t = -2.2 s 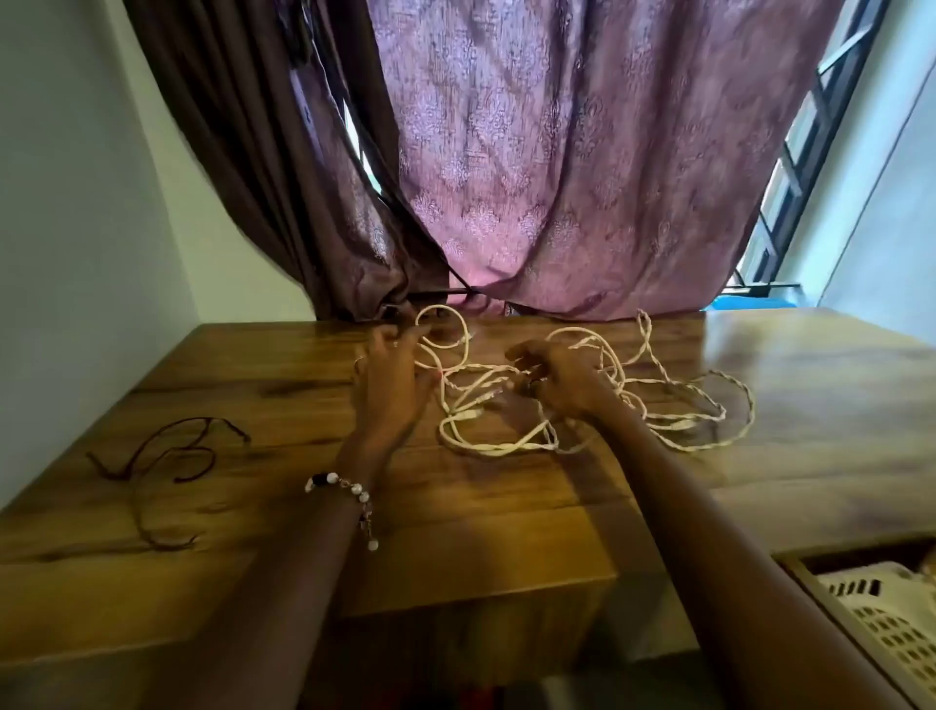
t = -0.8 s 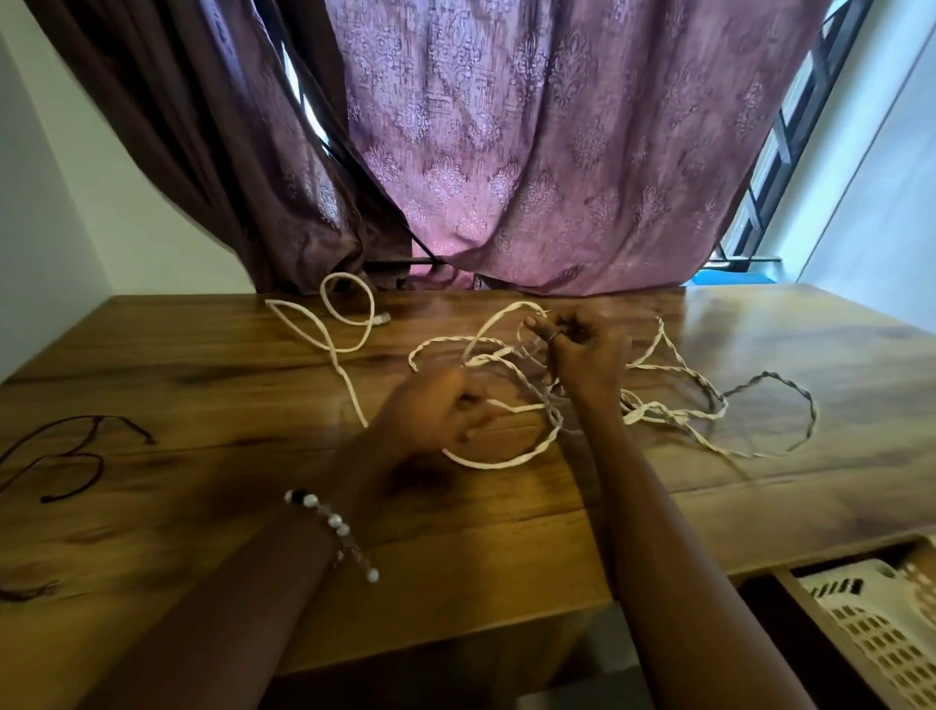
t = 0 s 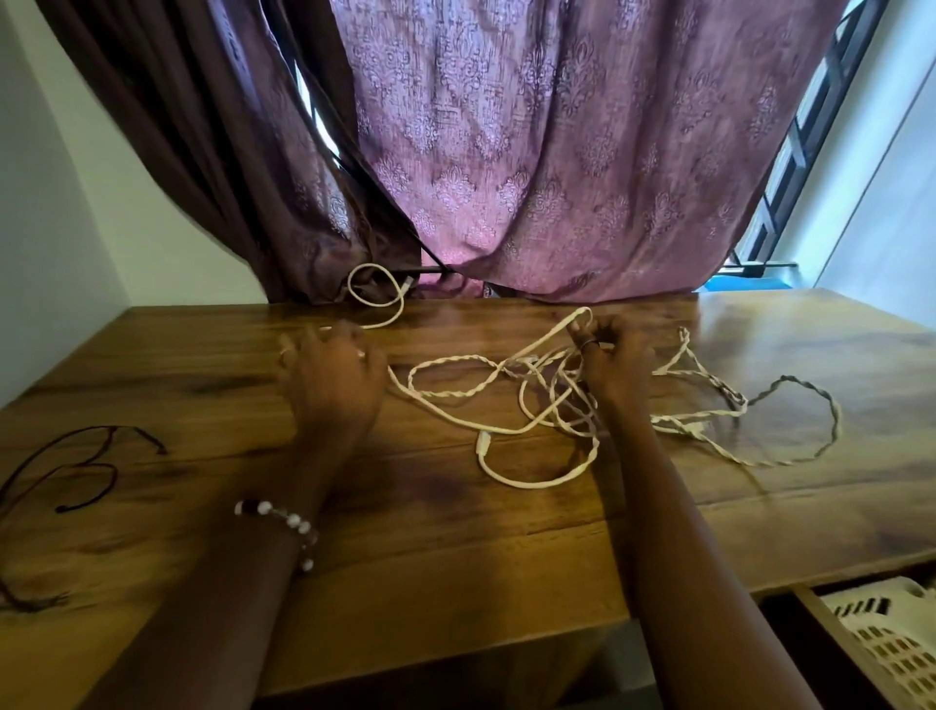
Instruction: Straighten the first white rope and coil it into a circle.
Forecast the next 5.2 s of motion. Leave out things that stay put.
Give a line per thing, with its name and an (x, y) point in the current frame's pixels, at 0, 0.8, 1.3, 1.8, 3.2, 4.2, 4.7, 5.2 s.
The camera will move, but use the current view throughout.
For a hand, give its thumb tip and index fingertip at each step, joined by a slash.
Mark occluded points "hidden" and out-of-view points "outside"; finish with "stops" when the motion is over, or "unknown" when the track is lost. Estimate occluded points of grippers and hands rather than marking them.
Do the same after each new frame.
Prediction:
smooth white cable: (402, 378) (449, 356) (375, 283) (385, 324) (363, 292) (355, 337) (388, 352) (391, 320)
twisted white cable: (629, 398) (635, 409) (610, 415) (603, 414) (589, 409) (620, 404) stops
left hand: (365, 354)/(356, 343) (455, 354)/(470, 371) (344, 301)/(338, 294) (353, 358)/(349, 312) (313, 294)/(319, 288) (345, 310)/(353, 301) (362, 337)/(375, 332) (336, 287)/(363, 311)
right hand: (574, 322)/(583, 332) (565, 356)/(556, 328) (611, 335)/(594, 314) (596, 321)/(581, 314) (587, 322)/(588, 290) (423, 323)/(418, 285) (430, 371)/(431, 364) (456, 330)/(463, 326)

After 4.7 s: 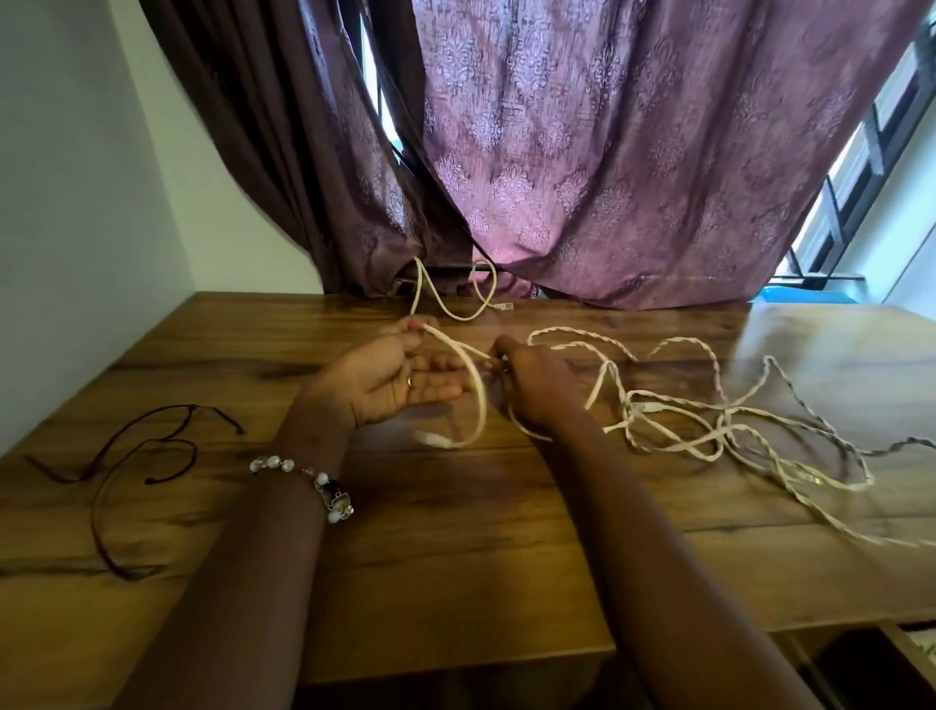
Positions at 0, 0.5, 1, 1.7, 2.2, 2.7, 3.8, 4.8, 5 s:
smooth white cable: (453, 348) (458, 317) (443, 295) (460, 337) (432, 324) (431, 327) (455, 344) (424, 324) (401, 307)
left hand: (431, 333)/(445, 328) (412, 282)/(437, 307) (378, 258)/(420, 250) (442, 299)/(464, 339) (367, 267)/(403, 283) (343, 270)/(376, 295) (460, 312)/(481, 343) (345, 259)/(357, 271) (326, 256)/(339, 271)
right hand: (491, 370)/(492, 363) (518, 330)/(526, 326) (507, 334)/(501, 323) (486, 316)/(501, 301) (466, 367)/(467, 345) (496, 332)/(491, 327) (506, 321)/(504, 304) (505, 350)/(499, 329) (489, 346)/(476, 318)

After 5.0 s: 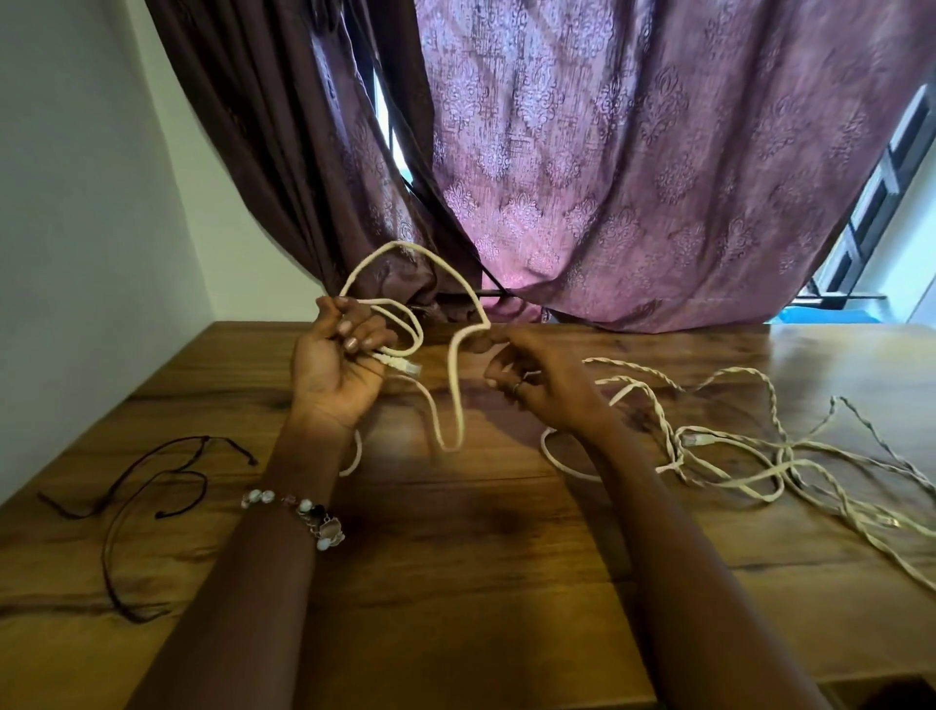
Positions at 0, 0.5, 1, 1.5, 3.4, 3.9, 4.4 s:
smooth white cable: (409, 337) (421, 361) (447, 364) (417, 362) (449, 351) (421, 362) (403, 353)
left hand: (336, 288)/(347, 304) (404, 307)/(411, 329) (388, 292)/(400, 307) (411, 291)/(416, 286) (412, 310)/(401, 315) (360, 299)/(376, 317) (352, 307)/(392, 311)
right hand: (498, 375)/(484, 346) (463, 340)/(494, 317) (514, 403)/(514, 349) (452, 459)/(449, 437) (508, 375)/(496, 367) unknown

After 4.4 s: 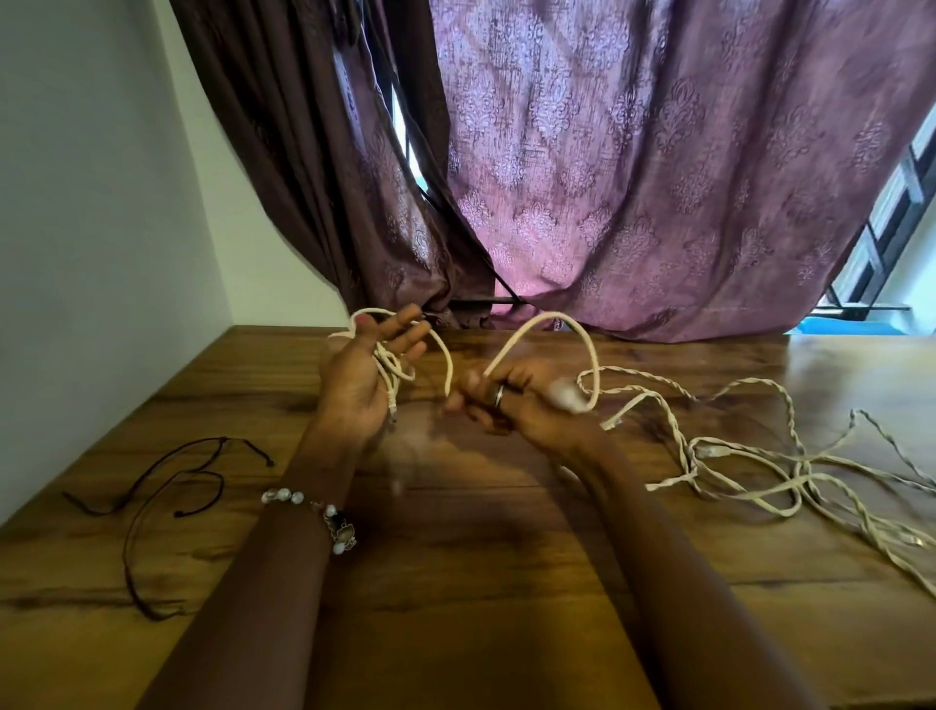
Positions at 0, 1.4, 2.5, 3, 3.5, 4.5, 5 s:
smooth white cable: (417, 359) (481, 406) (445, 387) (460, 393) (470, 406) (455, 429) (469, 422)
left hand: (368, 313)/(406, 317) (480, 362)/(479, 392) (403, 325)/(463, 356) (413, 319)/(437, 368) (414, 325)/(484, 372) (436, 325)/(447, 396) (444, 327)/(479, 390)
right hand: (461, 361)/(450, 403) (488, 376)/(506, 363) (469, 410)/(478, 408) (478, 386)/(491, 371) (500, 361)/(484, 369) (455, 388)/(447, 334) (491, 386)/(473, 366)

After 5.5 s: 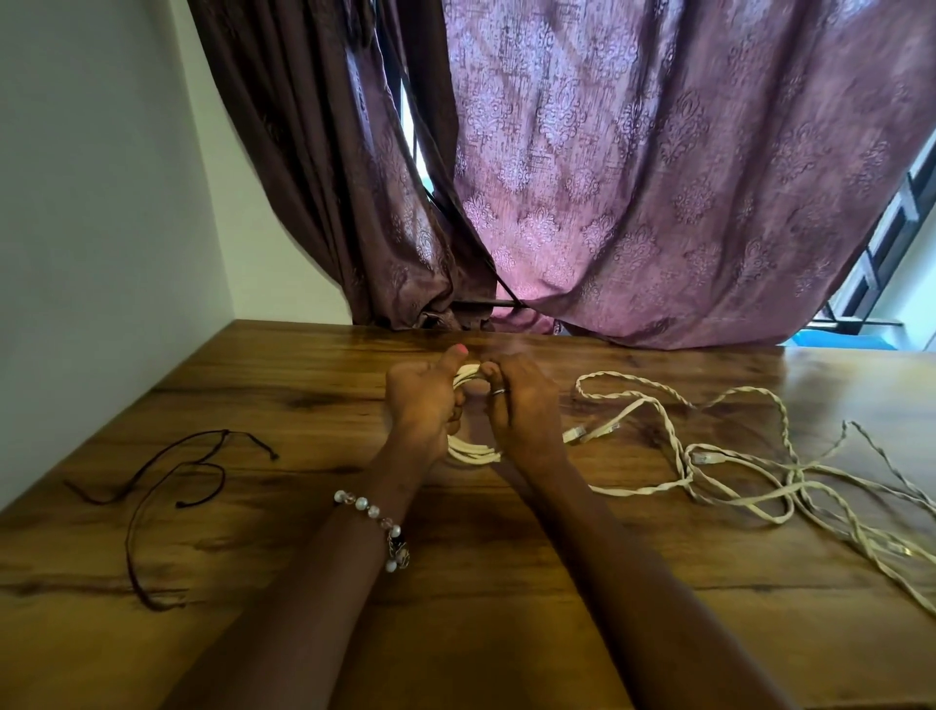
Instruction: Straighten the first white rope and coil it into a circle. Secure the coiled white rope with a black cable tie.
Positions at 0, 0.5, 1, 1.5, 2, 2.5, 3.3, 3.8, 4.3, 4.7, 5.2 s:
smooth white cable: (472, 414) (479, 433) (463, 427) (416, 443) (392, 449) (393, 447) (493, 381) (480, 368) (469, 378) (493, 399) (498, 408)
black cable tie: (171, 445) (171, 445) (171, 445) (171, 445) (185, 435) (216, 394) (393, 435) (476, 461) (477, 455) (480, 431) (490, 376)
left hand: (464, 346)/(457, 379) (476, 354)/(454, 349) (435, 352)/(456, 381) (258, 404)/(260, 402) (244, 437)/(254, 417) (224, 366)/(242, 361) (454, 362)/(448, 372) (471, 369)/(469, 389) (483, 374)/(483, 383) (493, 380)/(497, 387) (463, 368)/(480, 354)
right hand: (491, 371)/(481, 366) (485, 382)/(477, 405) (465, 371)/(459, 400) (438, 385)/(433, 411) (408, 389)/(406, 418) (409, 393)/(408, 417) (523, 345)/(513, 354) (499, 359)/(490, 350) (481, 361)/(473, 355) (501, 365)/(499, 354) (510, 367)/(525, 354)

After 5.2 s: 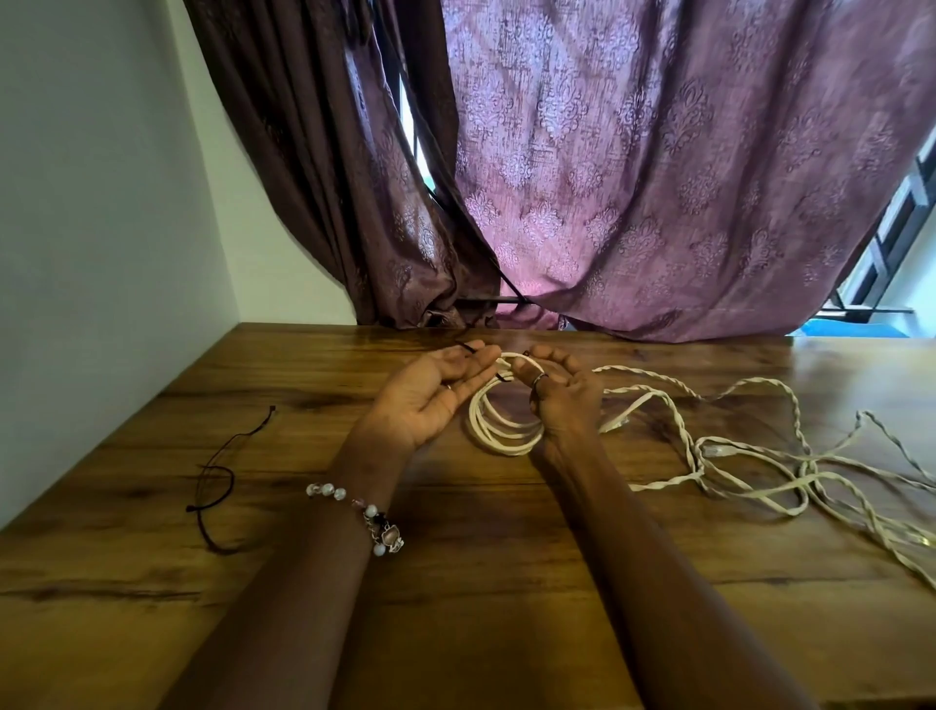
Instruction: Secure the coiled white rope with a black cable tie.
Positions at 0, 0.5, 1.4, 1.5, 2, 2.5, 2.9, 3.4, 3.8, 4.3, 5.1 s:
smooth white cable: (506, 405) (499, 418) (506, 422) (506, 421) (505, 422) (505, 423) (508, 426) (519, 430) (524, 440) (515, 455) (499, 444)
black cable tie: (497, 373) (471, 382) (476, 409) (475, 409) (474, 414) (473, 416) (476, 416) (497, 411) (506, 417) (451, 368) (458, 330)
left hand: (470, 365)/(486, 352) (415, 327)/(427, 320) (476, 359)/(483, 374) (486, 356)/(487, 369) (491, 356)/(489, 371) (493, 357)/(484, 382) (490, 363)/(497, 379) (510, 362)/(507, 350) (504, 352)/(503, 361) (351, 315)/(364, 316) (462, 350)/(481, 360)
right hand: (517, 364)/(532, 350) (500, 373)/(502, 356) (507, 372)/(508, 357) (511, 369)/(510, 357) (507, 370)/(509, 357) (505, 375)/(505, 360) (508, 376)/(505, 362) (513, 374)/(504, 379) (502, 384)/(493, 373) (484, 398)/(482, 394) (481, 386)/(489, 400)

